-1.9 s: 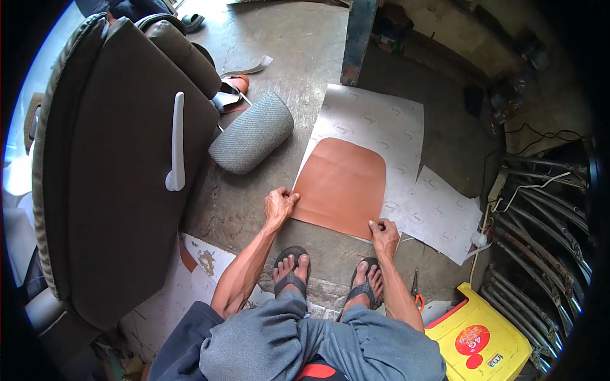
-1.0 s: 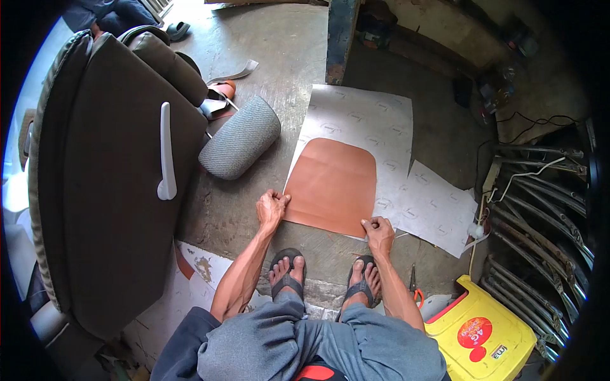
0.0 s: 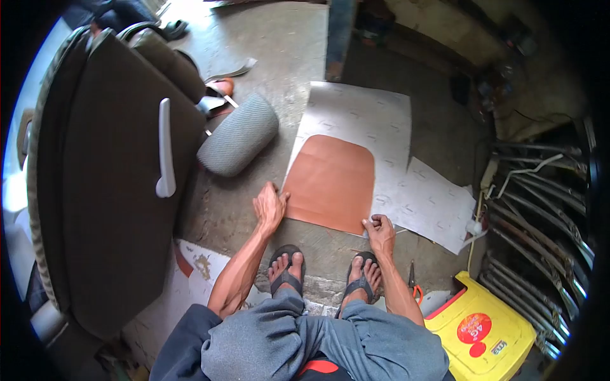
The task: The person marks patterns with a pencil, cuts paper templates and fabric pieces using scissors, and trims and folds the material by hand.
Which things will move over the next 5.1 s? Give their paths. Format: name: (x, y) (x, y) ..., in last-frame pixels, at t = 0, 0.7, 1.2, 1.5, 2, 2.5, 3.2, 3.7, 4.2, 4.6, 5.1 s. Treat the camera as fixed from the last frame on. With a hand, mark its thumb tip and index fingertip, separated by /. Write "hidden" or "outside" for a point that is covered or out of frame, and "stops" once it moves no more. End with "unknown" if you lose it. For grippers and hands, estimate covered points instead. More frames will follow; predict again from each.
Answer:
brown leather template piece: (331, 183) (330, 181) (332, 181) (332, 181) (332, 181) (332, 182) (331, 183) (329, 185) (326, 187) (320, 191) (317, 194)
large white-backed leather sheet: (359, 131) (359, 131) (359, 131) (359, 131) (359, 131) (359, 131) (359, 131) (359, 131) (361, 138) (359, 142) (359, 145)
orange-handled scissors: (414, 284) (411, 283) (364, 270) (368, 257) (364, 261) (360, 258) (364, 250) (365, 246) (364, 243) (362, 238) (360, 232)
left hand: (288, 195)/(279, 191) (352, 235)/(357, 226) (351, 237)/(358, 223) (353, 233)/(364, 217) (351, 231)/(365, 217) unknown
right hand: (367, 221)/(375, 220) (406, 296)/(418, 287) (362, 274)/(359, 277) (365, 261)/(354, 272) (357, 268)/(371, 270) (357, 266)/(366, 270) (356, 248)/(353, 258) (357, 243)/(357, 253) (357, 239)/(356, 249) (356, 234)/(354, 243) (354, 231)/(354, 240)

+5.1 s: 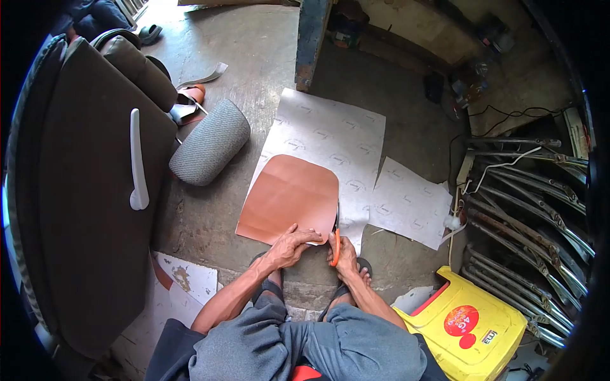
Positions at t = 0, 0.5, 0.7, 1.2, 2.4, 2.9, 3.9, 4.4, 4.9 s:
brown leather template piece: (291, 199) (287, 200) (286, 200) (284, 200) (280, 200) (284, 203) (226, 237) stops
large white-backed leather sheet: (331, 148) (328, 147) (328, 147) (328, 147) (325, 144) (335, 148) (291, 179) stops
orange-handled scissors: (336, 235) (336, 225) (335, 223) (340, 216) (350, 196) (358, 210) (300, 251) (299, 244) (296, 240)
left hand: (307, 245)/(321, 239) (305, 247)/(316, 243) (303, 246)/(314, 243) (300, 246)/(309, 243) (294, 248)/(304, 244) (290, 249)/(302, 246) (279, 237)/(274, 223) (274, 235)/(273, 224) (271, 234)/(273, 226)
right hand: (330, 234)/(331, 243) (330, 224)/(330, 233) (329, 222)/(330, 230) (334, 214)/(336, 226) (345, 201)/(352, 203) (352, 214)/(355, 216) (293, 256)/(301, 258) (291, 249)/(302, 253) (286, 245)/(300, 247)

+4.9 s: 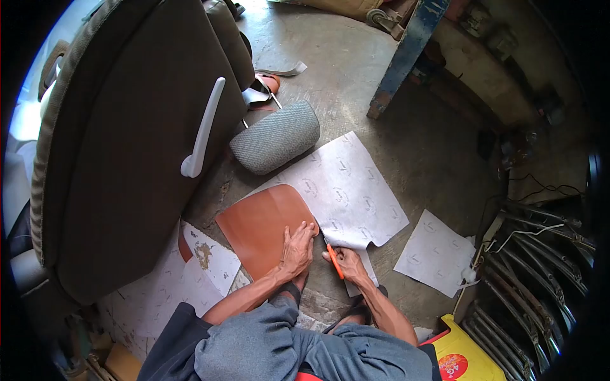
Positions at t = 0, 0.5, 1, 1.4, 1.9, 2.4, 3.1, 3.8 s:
brown leather template piece: (266, 229) (269, 230) (268, 227) (266, 224) (264, 223) (264, 223) (320, 210) (318, 212)
large white-backed leather sheet: (347, 192) (352, 197) (353, 192) (353, 188) (352, 186) (352, 184) (414, 217) (414, 217)
orange-handled scissors: (332, 252) (331, 253) (331, 246) (328, 240) (327, 235) (324, 227) (363, 259) (367, 248)
left hand: (311, 240)/(314, 233) (311, 245)/(315, 228) (306, 239)/(311, 237) (297, 231)/(303, 232) (294, 229)/(299, 230) (291, 230)/(295, 231) (336, 248)/(340, 247) (360, 236)/(366, 210)
right hand: (322, 254)/(333, 259) (322, 255)/(335, 260) (321, 250)/(335, 253) (319, 244)/(334, 247) (317, 239)/(332, 240) (316, 230)/(333, 233) (358, 257)/(355, 266) (362, 244)/(361, 255)

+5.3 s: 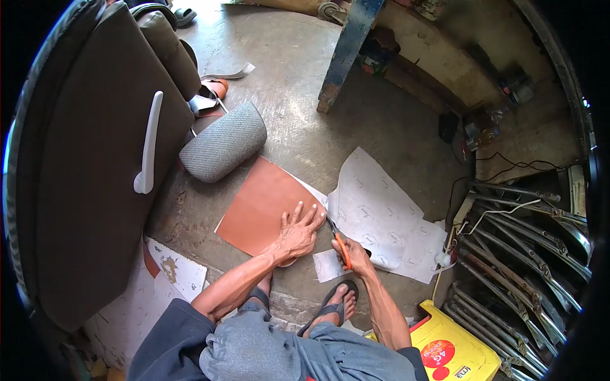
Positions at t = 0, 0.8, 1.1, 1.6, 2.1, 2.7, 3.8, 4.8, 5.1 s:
orange-handled scissors: (338, 239) (333, 244) (331, 244) (328, 245) (319, 253) (318, 247) (317, 242) (318, 237) (327, 235)
left hand: (311, 235)/(322, 214) (298, 242)/(319, 227) (294, 243)/(317, 231) (287, 245)/(313, 234) (309, 251)/(306, 221) (301, 246)/(308, 224) (284, 241)/(298, 225) (269, 234)/(280, 230) (265, 243)/(280, 238)
right hand: (332, 241)/(337, 249) (329, 246)/(333, 255) (325, 247)/(330, 255) (320, 245)/(325, 252) (321, 248)/(315, 259) (310, 247)/(314, 257) (313, 237)/(314, 245) (308, 232)/(317, 244) (319, 231)/(328, 239)

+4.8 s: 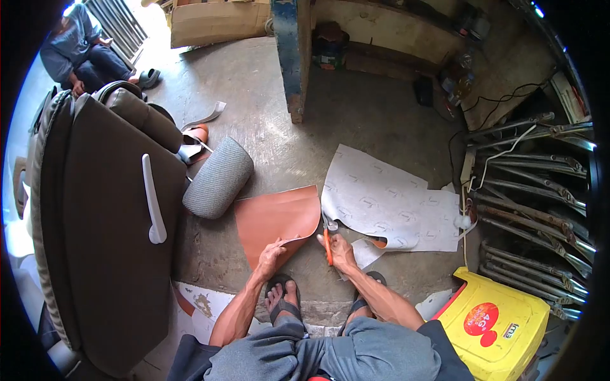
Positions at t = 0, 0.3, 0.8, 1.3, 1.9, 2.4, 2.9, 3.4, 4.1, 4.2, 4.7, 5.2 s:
brown leather template piece: (276, 221) (277, 227) (260, 236) (257, 241) (288, 227) (288, 227) (291, 225) (291, 225) (292, 224) (293, 224) (285, 228) (278, 230)
orange-handled scissors: (327, 238) (336, 234) (366, 257) (335, 262) (349, 274) (350, 271) (348, 266) (345, 265) (368, 261) (372, 256) (358, 263) (356, 264)
left hand: (281, 249)/(291, 243) (278, 258)/(291, 250) (263, 284)/(271, 273) (304, 251)/(301, 243) (322, 262)/(329, 254) (324, 262)/(330, 254) (334, 255)/(335, 247) (334, 255)/(337, 246) (329, 252)/(333, 247) (326, 253)/(333, 248) (261, 270)/(272, 271) (327, 259)/(323, 244)
right hand: (315, 237)/(330, 246) (326, 233)/(339, 238) (356, 255)/(364, 256) (331, 267)/(339, 270) (346, 277)/(348, 283) (346, 277)/(350, 280) (344, 266)/(344, 276) (338, 266)/(341, 274) (360, 264)/(367, 271) (365, 260)/(375, 263) (353, 269)/(364, 268) (354, 272)/(365, 267)

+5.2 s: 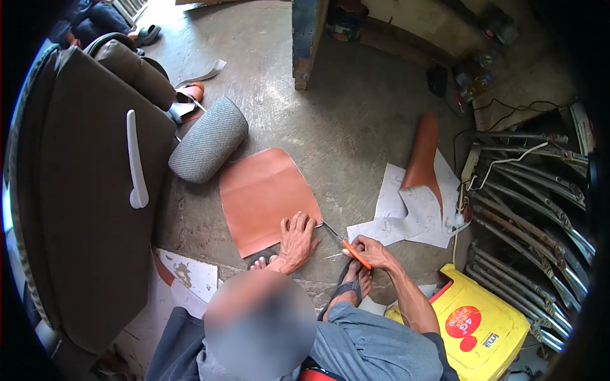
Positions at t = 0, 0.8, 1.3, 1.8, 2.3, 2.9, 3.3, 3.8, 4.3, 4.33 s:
brown leather template piece: (268, 201) (319, 177) (309, 175) stops
orange-handled scissors: (346, 246) (367, 251) (327, 257) (326, 256) (322, 249) (316, 239) (315, 240) (315, 242) (316, 249) (316, 250)
left hand: (316, 238)/(314, 221) (308, 233)/(317, 232) (283, 218)/(281, 219) (291, 225)/(285, 230) (297, 221)/(298, 225) (296, 224)/(298, 226) (296, 223)/(297, 225) (305, 223)/(305, 227) (297, 227)/(297, 230) (297, 228)/(297, 231)
right hand: (344, 254)/(355, 250) (363, 258)/(365, 258) (324, 267)/(330, 266) (324, 263)/(327, 263) (320, 254)/(322, 257) (313, 245)/(316, 248) (313, 246)/(316, 250) (312, 245)/(311, 251) (317, 251)/(313, 258) (316, 253)/(313, 258)

